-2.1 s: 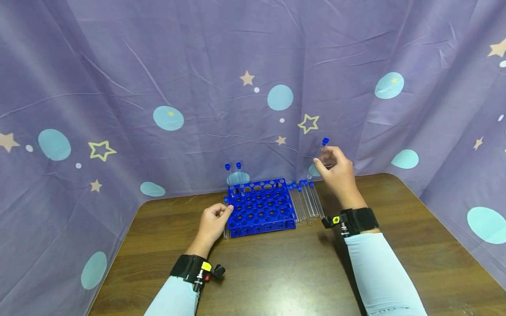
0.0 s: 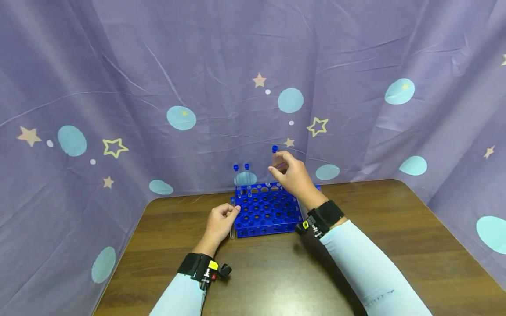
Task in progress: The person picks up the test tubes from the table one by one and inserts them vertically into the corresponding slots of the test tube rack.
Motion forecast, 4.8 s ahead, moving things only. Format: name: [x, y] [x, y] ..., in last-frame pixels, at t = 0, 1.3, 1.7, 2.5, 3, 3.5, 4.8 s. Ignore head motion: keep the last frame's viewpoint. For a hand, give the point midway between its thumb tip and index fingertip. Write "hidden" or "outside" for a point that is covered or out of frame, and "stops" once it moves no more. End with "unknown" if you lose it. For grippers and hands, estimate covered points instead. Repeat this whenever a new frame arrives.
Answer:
clear test tube with blue cap: [271, 167] [259, 180] stops
right hand: [266, 163] [252, 175] [253, 178] [260, 178] [283, 172] [304, 172] [319, 191]

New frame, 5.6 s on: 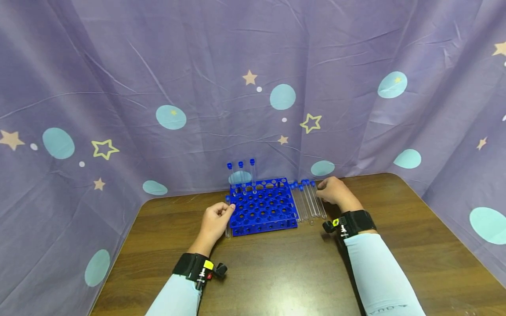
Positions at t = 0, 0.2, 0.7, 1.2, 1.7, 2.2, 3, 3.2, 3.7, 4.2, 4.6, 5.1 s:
clear test tube with blue cap: [319, 200] [322, 200] [324, 199] [324, 200] [324, 199] [324, 198] [323, 189] [321, 187] [321, 180] [321, 175] stops
right hand: [313, 192] [313, 193] [314, 193] [314, 192] [314, 193] [313, 191] [315, 181] [314, 179] [315, 171] [315, 166] stops

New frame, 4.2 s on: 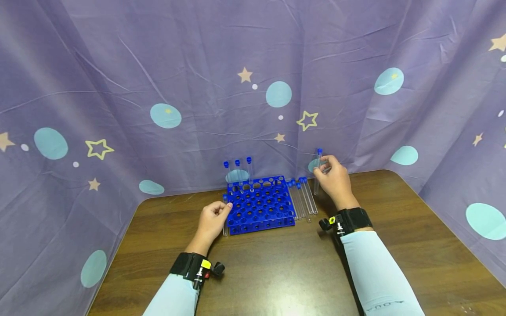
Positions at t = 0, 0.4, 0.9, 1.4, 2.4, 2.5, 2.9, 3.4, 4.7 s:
clear test tube with blue cap: [318, 173] [318, 171] [317, 170] [315, 167] [298, 166] [294, 167] [287, 169] [272, 165] [261, 175]
right hand: [313, 164] [313, 163] [313, 163] [311, 160] [293, 161] [290, 161] [283, 165] [268, 160] [254, 170]

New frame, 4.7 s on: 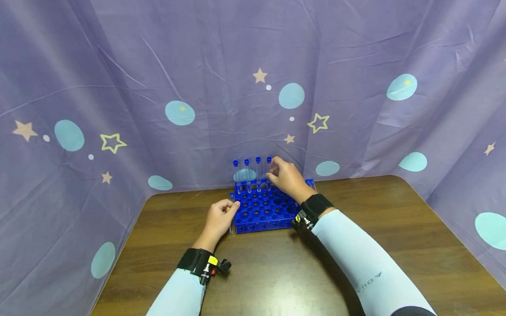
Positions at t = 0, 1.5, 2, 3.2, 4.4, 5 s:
right hand: [262, 170] [286, 177] [297, 179] [312, 182] [310, 188] [313, 188]

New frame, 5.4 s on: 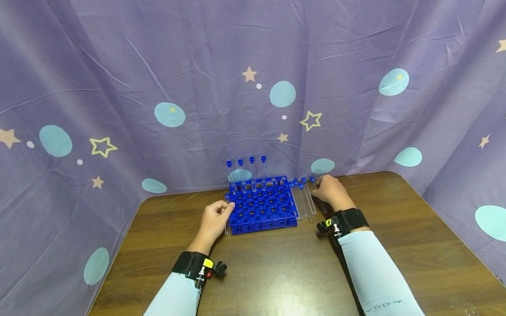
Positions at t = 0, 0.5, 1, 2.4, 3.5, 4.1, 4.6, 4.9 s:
clear test tube with blue cap: [318, 197] [318, 197] [318, 196] [317, 186] [307, 169] [295, 166] [281, 163] [277, 164]
right hand: [309, 189] [309, 190] [309, 188] [309, 178] [303, 161] [291, 159] [276, 157] [272, 159]

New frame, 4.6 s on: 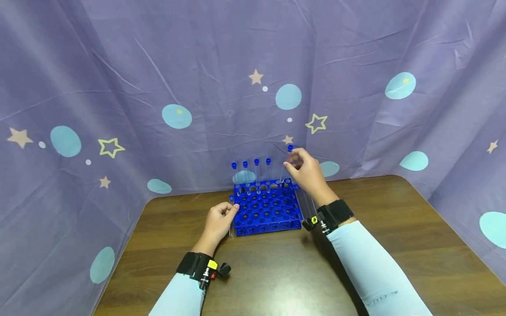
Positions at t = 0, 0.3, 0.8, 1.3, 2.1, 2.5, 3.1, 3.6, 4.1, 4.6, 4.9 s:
clear test tube with blue cap: [285, 165] [282, 166] [279, 173] stops
right hand: [281, 159] [277, 161] [273, 166] [272, 170] [274, 176] [284, 178] [300, 178] [307, 179] [314, 185] [310, 189] [309, 191]

